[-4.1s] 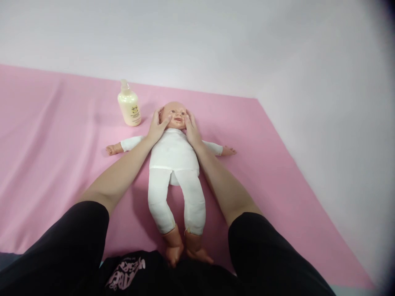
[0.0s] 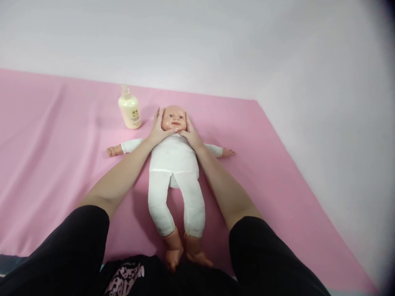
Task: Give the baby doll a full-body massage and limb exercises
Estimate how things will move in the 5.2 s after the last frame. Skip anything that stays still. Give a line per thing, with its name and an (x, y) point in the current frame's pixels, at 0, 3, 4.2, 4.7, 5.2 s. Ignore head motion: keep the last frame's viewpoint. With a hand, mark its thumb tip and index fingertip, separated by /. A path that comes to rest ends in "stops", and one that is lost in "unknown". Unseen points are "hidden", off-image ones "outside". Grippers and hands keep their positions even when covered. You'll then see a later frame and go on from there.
right hand: (174, 131)/(186, 112) (181, 132)/(186, 111) (183, 132)/(185, 111) (176, 131)/(185, 111) (175, 126)/(185, 110)

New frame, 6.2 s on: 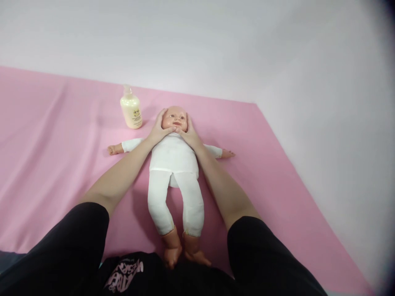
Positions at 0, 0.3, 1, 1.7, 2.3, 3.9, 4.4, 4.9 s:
left hand: (176, 129)/(167, 108) (174, 126)/(167, 108) (162, 115)/(166, 109) (174, 127)/(165, 108) (167, 120)/(169, 109) (187, 121)/(193, 111) (174, 153)/(181, 148) (178, 145)/(181, 136)
right hand: (174, 129)/(187, 112) (172, 132)/(188, 112) (172, 131)/(188, 113) (173, 129)/(188, 112) (184, 121)/(186, 112) (151, 161)/(150, 155) (166, 163)/(160, 160) unknown

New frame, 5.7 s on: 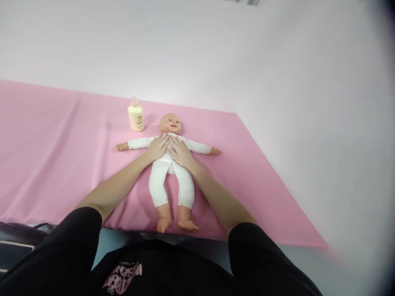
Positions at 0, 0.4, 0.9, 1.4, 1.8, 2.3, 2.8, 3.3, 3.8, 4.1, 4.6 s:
right hand: (169, 148)/(169, 137) (169, 149)/(163, 142) (172, 150)/(177, 140) (158, 161)/(155, 158) (168, 145)/(160, 148) (167, 151)/(167, 140) (158, 166)/(150, 165) (167, 151)/(163, 151) (180, 142)/(181, 137) (189, 143)/(188, 143) (194, 142)/(192, 144)

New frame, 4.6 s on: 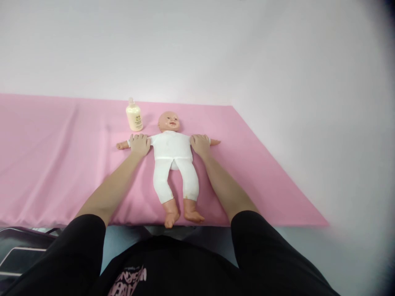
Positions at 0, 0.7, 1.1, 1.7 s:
left hand: (149, 138)/(147, 138) (160, 144)/(160, 135) stops
right hand: (193, 138)/(192, 139) (175, 143)/(179, 135) (147, 202)/(139, 195) (177, 142)/(173, 135)

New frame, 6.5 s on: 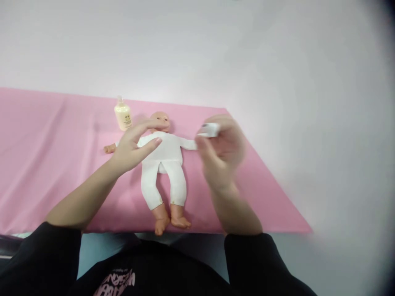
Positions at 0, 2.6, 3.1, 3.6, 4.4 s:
right hand: (190, 137)/(190, 137) (185, 143)/(187, 149) (181, 147)/(183, 154) (170, 141)/(171, 139) (195, 140)/(202, 135)

